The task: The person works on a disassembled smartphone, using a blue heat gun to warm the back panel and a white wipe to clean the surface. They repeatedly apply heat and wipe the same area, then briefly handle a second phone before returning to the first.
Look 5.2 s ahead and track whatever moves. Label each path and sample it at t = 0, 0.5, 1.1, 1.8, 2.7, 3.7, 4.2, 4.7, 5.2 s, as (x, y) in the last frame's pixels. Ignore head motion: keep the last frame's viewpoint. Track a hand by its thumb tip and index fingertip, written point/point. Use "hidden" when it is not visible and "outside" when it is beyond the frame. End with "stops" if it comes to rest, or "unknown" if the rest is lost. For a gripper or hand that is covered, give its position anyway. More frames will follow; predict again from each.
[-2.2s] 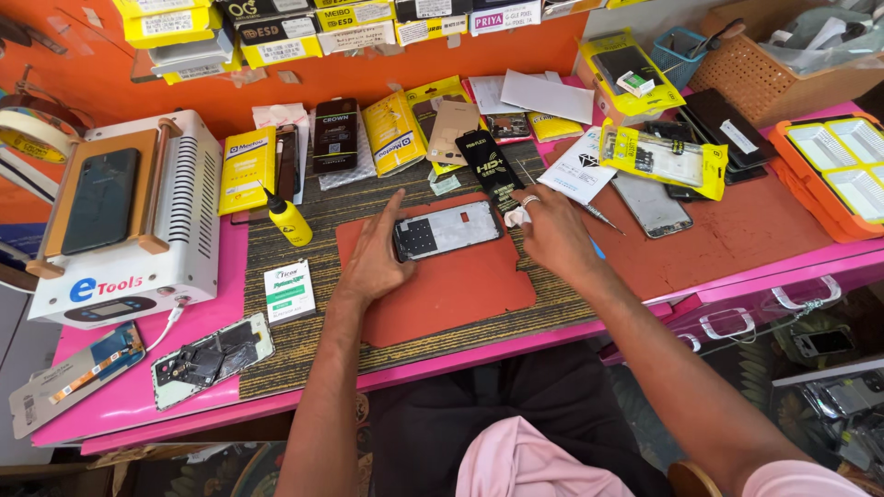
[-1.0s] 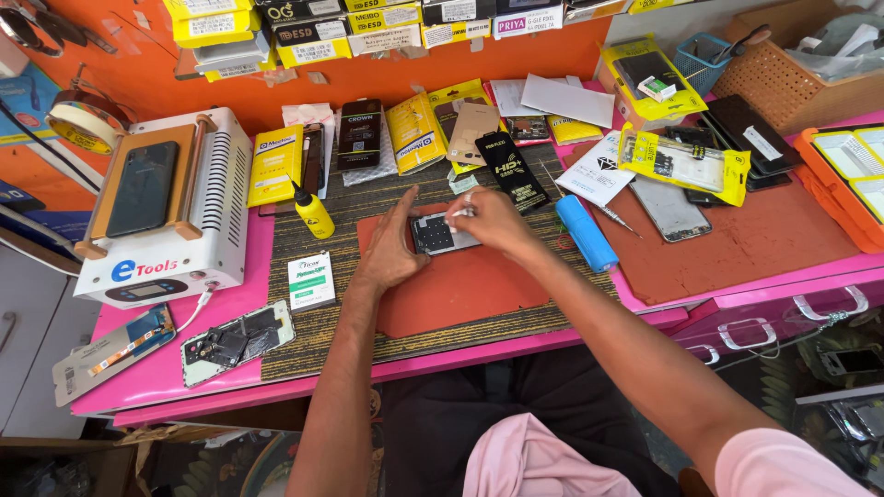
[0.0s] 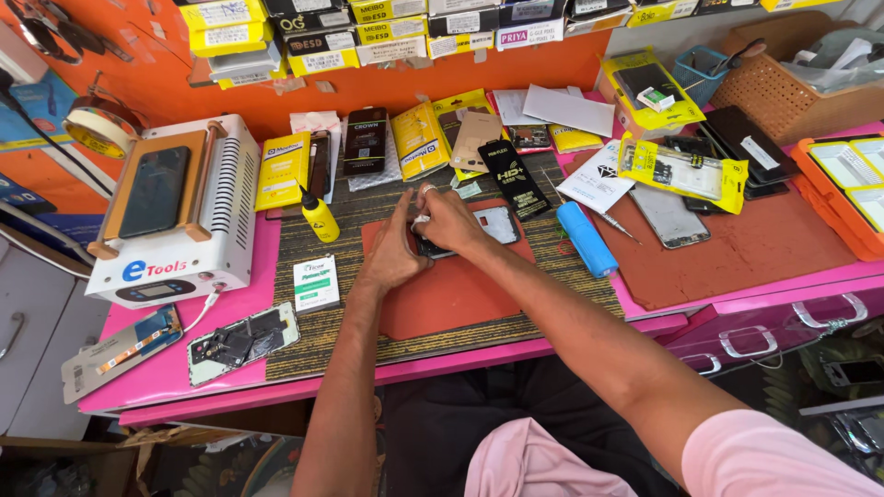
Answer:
silver and black phone frame: (477, 229) (477, 229) (467, 233) (468, 232) (467, 233) (477, 223) (464, 238) (452, 235) (452, 234)
crumpled white wipe: (420, 221) (426, 218) (467, 205) (508, 210) (503, 213) (434, 253) (455, 236) (460, 245) (465, 244)
left hand: (430, 264)/(407, 188) (430, 264)/(405, 187) (432, 262)/(409, 188) (432, 263)/(407, 188) (431, 266)/(409, 189) (414, 242)/(399, 193) (419, 243)/(398, 191) (440, 262)/(416, 193) (441, 262)/(417, 193)
right hand: (417, 226)/(421, 206) (421, 220)/(429, 200) (465, 212)/(475, 189) (508, 206)/(522, 190) (498, 214)/(497, 209) (432, 258)/(427, 252) (446, 242)/(440, 232) (456, 249)/(447, 241) (466, 247)/(457, 245)

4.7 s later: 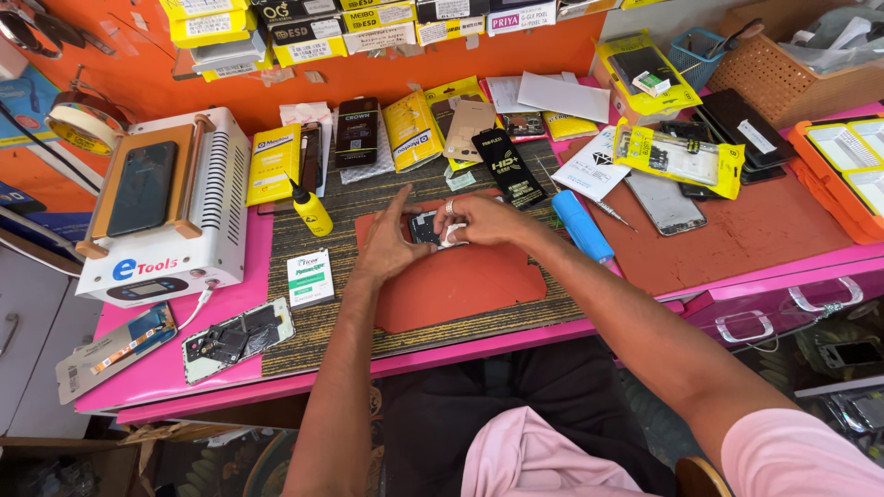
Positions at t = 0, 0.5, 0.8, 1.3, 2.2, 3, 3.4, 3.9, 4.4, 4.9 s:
crumpled white wipe: (452, 236) (457, 235) (481, 231) (509, 223) (563, 193) stops
blue handheld tool with metal tip: (583, 226) (583, 226) (583, 226) (583, 226) (580, 233) (591, 302) (584, 305) (572, 311) (562, 314) (549, 314)
left hand: (433, 254)/(407, 184) (434, 253)/(408, 184) (435, 254)/(407, 184) (434, 255)/(407, 185) (433, 252)/(427, 203) stops
right hand: (449, 241)/(440, 233) (459, 238)/(450, 236) (484, 233)/(472, 230) (514, 227)/(502, 224) (551, 221)/(571, 190) (551, 266)/(559, 259) (548, 272)/(560, 269) (540, 278)/(541, 257) (534, 282)/(536, 261) (525, 286)/(539, 277)

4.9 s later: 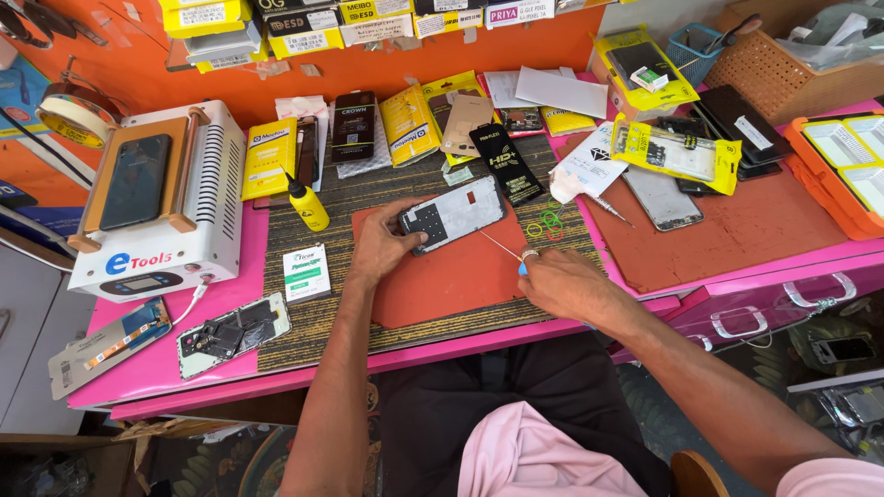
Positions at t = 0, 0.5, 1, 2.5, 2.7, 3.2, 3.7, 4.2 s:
blue handheld tool with metal tip: (555, 297) (540, 300) (523, 308) (500, 320) (497, 321) (494, 322) (489, 322) (487, 323)
left hand: (425, 240)/(422, 201) (426, 240)/(422, 201) (424, 240)/(421, 203) (425, 240)/(421, 203) (425, 240)/(422, 203) (426, 240)/(423, 202) (425, 238)/(423, 201) (401, 223)/(420, 203)
right hand: (525, 278)/(539, 270) (511, 285)/(524, 275) (492, 295)/(506, 282) (470, 306)/(483, 291) (468, 307)/(480, 290) (466, 308)/(477, 290) (460, 309)/(471, 290) (458, 302)/(470, 289)

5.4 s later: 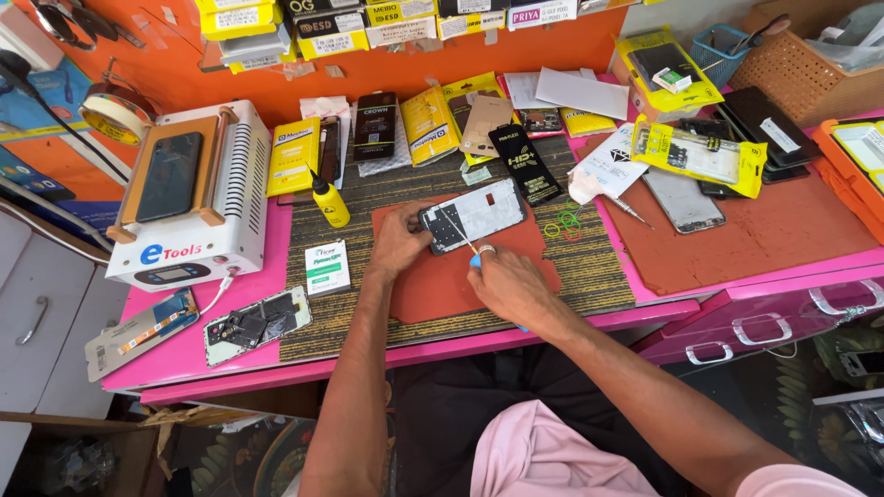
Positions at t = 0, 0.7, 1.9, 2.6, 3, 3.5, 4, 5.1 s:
blue handheld tool with metal tip: (499, 291) (493, 290) (597, 241) (673, 202) (667, 213) (672, 222) stops
right hand: (475, 268)/(488, 262) (471, 268)/(478, 248) (574, 225)/(585, 197) (641, 190)/(656, 161) (637, 197)/(646, 170) (587, 217)/(575, 208) (590, 219)/(587, 211) (440, 219)/(436, 209)

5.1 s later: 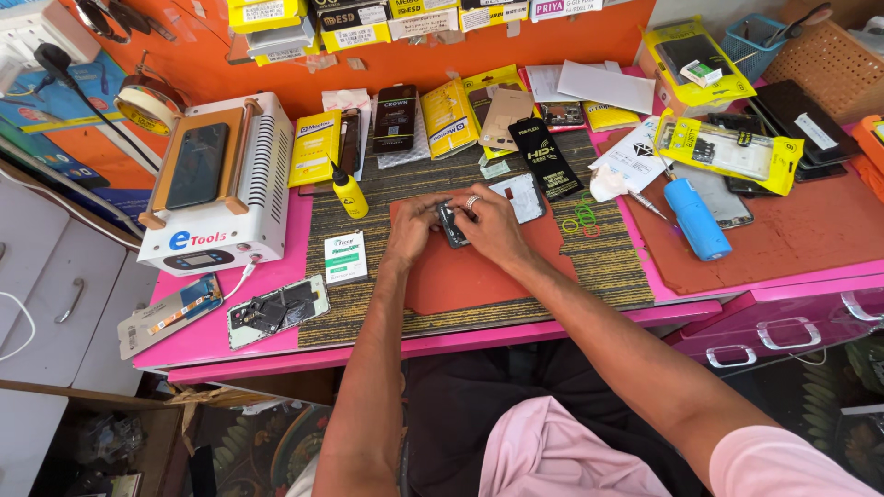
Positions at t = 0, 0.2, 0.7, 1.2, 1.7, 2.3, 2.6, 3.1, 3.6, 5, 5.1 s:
right hand: (455, 211)/(451, 202) (451, 211)/(451, 203) (449, 210)/(450, 204) (451, 208)/(453, 201) (456, 209)/(459, 203) (463, 207)/(467, 204) (466, 205)/(471, 201) (465, 201)/(463, 198) (454, 220)/(450, 217) stops

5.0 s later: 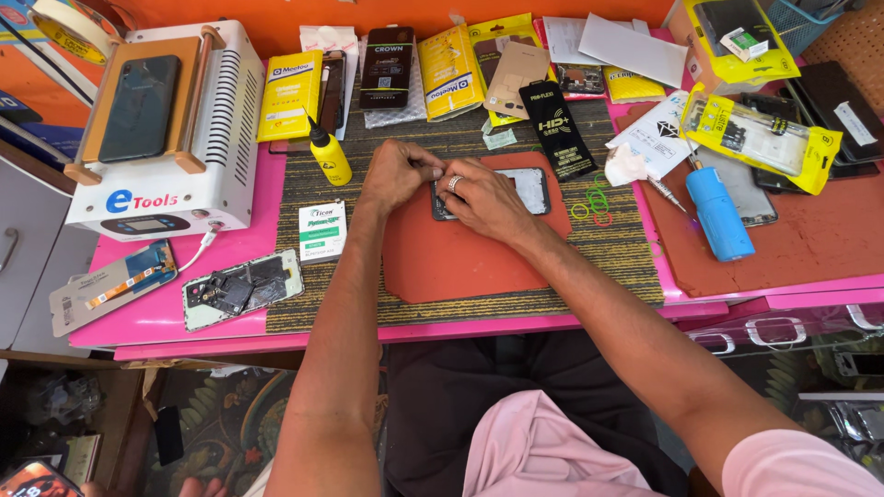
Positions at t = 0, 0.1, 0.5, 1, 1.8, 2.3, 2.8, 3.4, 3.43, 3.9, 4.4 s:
right hand: (443, 197)/(446, 194) (443, 198)/(445, 195) (445, 195)/(444, 189) (446, 195)/(444, 191) (444, 203)/(445, 201) (445, 207)/(445, 205) (446, 208)/(445, 207) stops

